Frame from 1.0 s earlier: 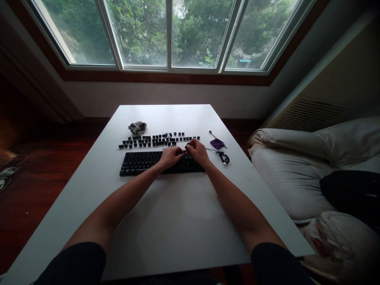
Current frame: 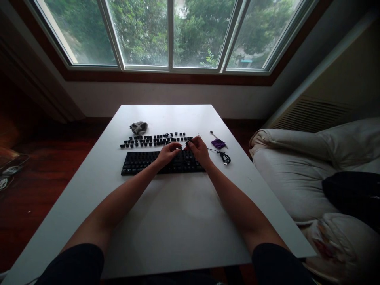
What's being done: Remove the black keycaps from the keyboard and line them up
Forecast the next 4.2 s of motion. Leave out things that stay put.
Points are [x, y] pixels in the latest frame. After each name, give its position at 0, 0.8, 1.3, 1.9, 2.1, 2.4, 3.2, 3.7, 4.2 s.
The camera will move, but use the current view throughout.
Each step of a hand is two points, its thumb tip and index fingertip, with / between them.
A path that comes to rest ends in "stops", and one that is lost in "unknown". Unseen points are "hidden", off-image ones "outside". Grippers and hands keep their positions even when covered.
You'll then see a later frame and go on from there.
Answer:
wire keycap puller: [189, 144] [188, 142] [192, 140] [199, 139] [200, 139] [200, 139] [192, 145] [189, 148] [187, 149]
black keycap: [183, 149] [182, 146] [181, 147] [178, 142] stops
left hand: [181, 151]/[182, 147] [180, 148]/[180, 144] [181, 149]/[183, 146] [178, 144]/[180, 142] [179, 144]/[181, 142] [179, 144]/[180, 142] [184, 153]/[184, 152] [183, 159]/[185, 156] [183, 160]/[185, 156]
right hand: [189, 142]/[192, 143] [189, 141]/[192, 142] [193, 138]/[196, 140] [199, 136]/[202, 139] [200, 136]/[202, 139] [200, 136]/[202, 138] [192, 145]/[193, 146] [189, 150]/[190, 150] [189, 153]/[188, 152]

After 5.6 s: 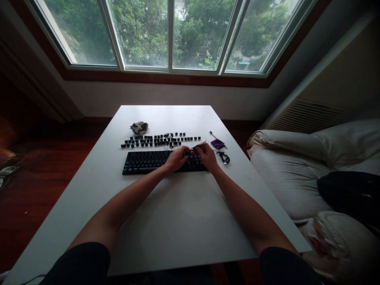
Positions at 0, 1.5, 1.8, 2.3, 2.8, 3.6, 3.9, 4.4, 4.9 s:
wire keycap puller: [196, 147] [203, 147] [202, 148] [196, 148] [192, 148] [199, 149] [199, 149] [201, 148] [206, 147]
black keycap: [189, 152] [184, 141] [183, 142] hidden hidden [183, 143] stops
black keycap: hidden hidden hidden hidden hidden hidden [196, 153] [197, 151] [188, 146]
left hand: [187, 157]/[190, 151] [185, 144]/[185, 142] [184, 144]/[184, 142] [186, 149]/[186, 149] [188, 153]/[188, 152] [192, 158]/[193, 155] [192, 158]/[197, 150] [194, 159]/[197, 157] [190, 148]/[191, 146]
right hand: [196, 147]/[198, 148] [203, 146]/[205, 148] [202, 146]/[205, 148] [196, 149]/[196, 149] [193, 151]/[193, 150] [199, 150]/[200, 150] [200, 148]/[201, 148] [200, 147]/[202, 148] [205, 145]/[207, 147]

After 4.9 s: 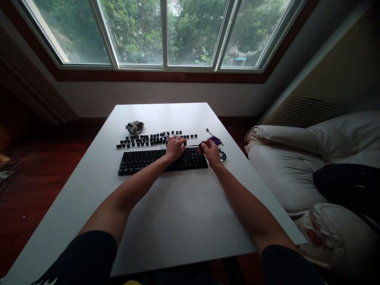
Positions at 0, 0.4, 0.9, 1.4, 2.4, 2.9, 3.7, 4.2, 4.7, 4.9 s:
wire keycap puller: [202, 144] [203, 146] [201, 144] [193, 145] [199, 146] [199, 146] [201, 147] [204, 146] [203, 146] [203, 142]
black keycap: hidden hidden hidden hidden hidden [195, 151] [195, 148] [188, 138] stops
left hand: [186, 146]/[187, 145] [184, 141]/[185, 140] [183, 143]/[185, 140] [187, 148]/[189, 148] [194, 155]/[194, 152] [193, 156]/[198, 150] [195, 149]/[197, 147] [188, 141]/[189, 140] stops
right hand: [201, 143]/[203, 144] [203, 144]/[205, 145] [202, 143]/[202, 144] [194, 147]/[193, 147] [200, 146]/[200, 146] [200, 144]/[200, 145] [202, 144]/[203, 145] [204, 144]/[204, 146] [204, 143]/[204, 145] [204, 142]/[203, 141]

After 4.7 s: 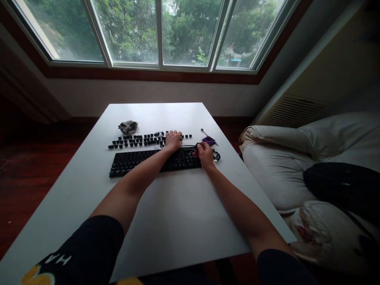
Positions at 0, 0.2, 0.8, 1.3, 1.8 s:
left hand: [181, 141]/[182, 137] [181, 141]/[182, 138] [182, 146]/[183, 147] [183, 149]/[184, 150] [190, 154]/[191, 149]
right hand: [198, 143]/[198, 145] [197, 142]/[197, 141] [192, 146]/[189, 145] [195, 146]/[195, 145] [199, 143]/[199, 142]

